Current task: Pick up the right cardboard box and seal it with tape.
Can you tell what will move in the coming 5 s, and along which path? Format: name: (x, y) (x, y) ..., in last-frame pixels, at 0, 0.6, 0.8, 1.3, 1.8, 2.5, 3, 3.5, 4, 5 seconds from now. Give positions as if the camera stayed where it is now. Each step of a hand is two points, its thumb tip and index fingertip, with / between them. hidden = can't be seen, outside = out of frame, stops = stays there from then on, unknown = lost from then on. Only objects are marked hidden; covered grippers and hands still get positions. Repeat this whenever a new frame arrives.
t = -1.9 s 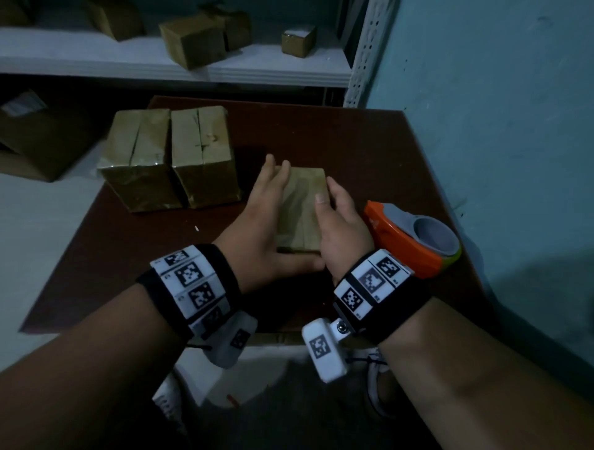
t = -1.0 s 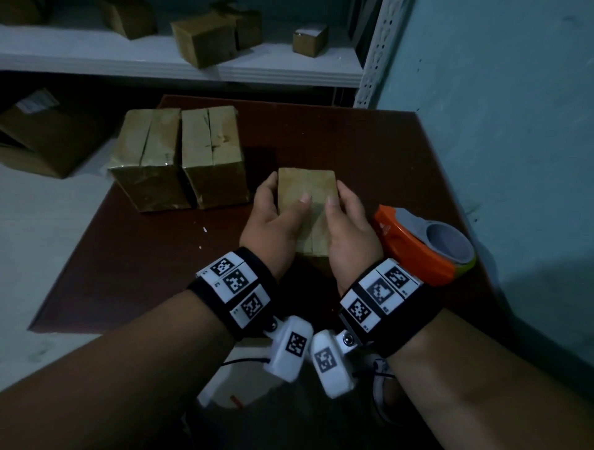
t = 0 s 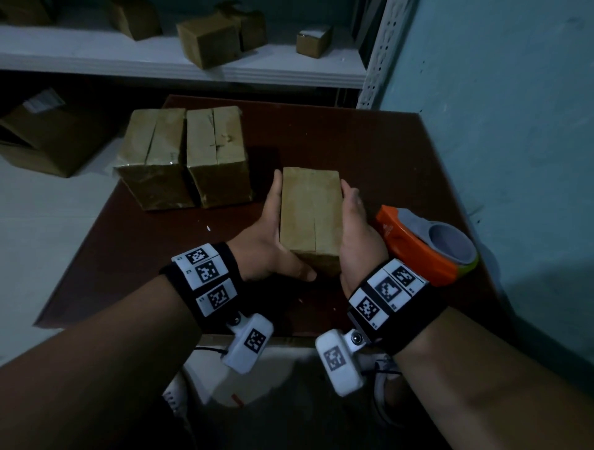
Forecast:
small brown cardboard box: (311, 217) (312, 218) (314, 218) (318, 239) (322, 227) (329, 214) (327, 212) (332, 213) (332, 213) (340, 214)
orange and grey tape dispenser: (428, 243) (428, 243) (428, 243) (428, 243) (428, 243) (428, 243) (428, 243) (415, 242) (413, 239) (394, 206)
left hand: (307, 275)/(272, 178) (327, 278)/(274, 171) (323, 250)/(280, 169) (336, 257)/(298, 184) (311, 256)/(323, 197) (336, 241)/(324, 192) (309, 236)/(325, 185) (319, 241)/(320, 168) (325, 244)/(326, 176) (339, 182)/(328, 155)
right hand: (355, 178)/(341, 173) (344, 187)/(346, 176) (337, 197)/(343, 179) (355, 200)/(354, 192) (377, 206)/(367, 229) (354, 232)/(364, 223) (370, 213)/(369, 226) (408, 211)/(417, 207) (394, 239)/(420, 214) (413, 230)/(414, 171)

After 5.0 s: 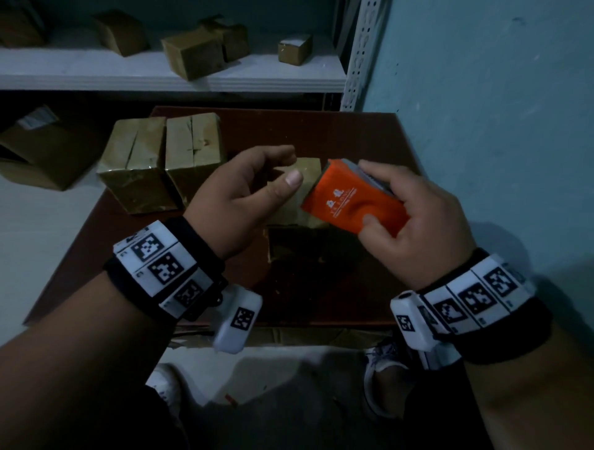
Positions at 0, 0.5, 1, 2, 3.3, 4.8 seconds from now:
orange and grey tape dispenser: (364, 199) (345, 218) (350, 222) (378, 221) (366, 220) (420, 203)
left hand: (293, 175)/(289, 152) (298, 191)/(294, 198) (298, 193)/(293, 195) (259, 214)/(237, 199) (311, 234)/(305, 169) (321, 225)/(317, 194)
right hand: (367, 217)/(367, 163) (338, 224)/(353, 174) (340, 226)/(350, 182) (367, 229)/(370, 185) (355, 230)/(359, 192) (395, 198)/(418, 186)

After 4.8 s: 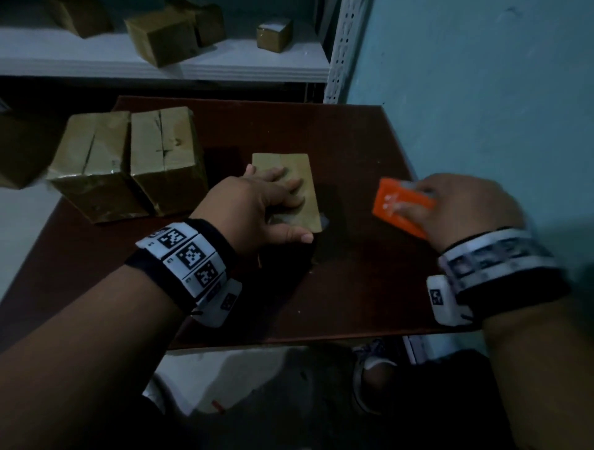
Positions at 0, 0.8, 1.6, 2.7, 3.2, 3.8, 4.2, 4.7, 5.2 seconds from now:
small brown cardboard box: (287, 204) (287, 206) (287, 218) (285, 217) (283, 217) (283, 218) (283, 218) (279, 228) (273, 201)
orange and grey tape dispenser: (413, 208) (369, 229) (384, 231) stops
left hand: (310, 235)/(304, 197) (314, 250)/(302, 194) (306, 275)/(298, 209) (261, 177)/(255, 161) (268, 181)/(248, 163) (268, 196)/(245, 167) (235, 178)/(247, 173) (265, 230)/(247, 194) (265, 231)/(240, 194)
right hand: (387, 202)/(409, 188) (349, 238)/(370, 210) (318, 202)/(316, 186) (324, 198)/(311, 189) (287, 221)/(305, 192) (301, 211)/(307, 191) (315, 204)/(315, 195) (297, 228)/(321, 197) (301, 213)/(310, 199)

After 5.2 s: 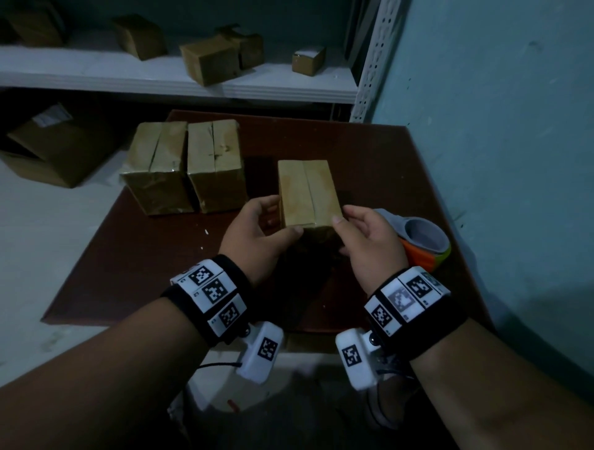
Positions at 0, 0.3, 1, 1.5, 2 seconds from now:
small brown cardboard box: (309, 202) (306, 184) (270, 159) (259, 160) (257, 159)
left hand: (299, 230)/(279, 197) (291, 203)/(279, 181) (254, 171)/(242, 143) (238, 195)/(234, 155) (238, 191)/(228, 156)
right hand: (334, 214)/(341, 204) (330, 207)/(331, 187) (294, 182)/(283, 167) (279, 176)/(285, 166) (270, 179)/(294, 163)

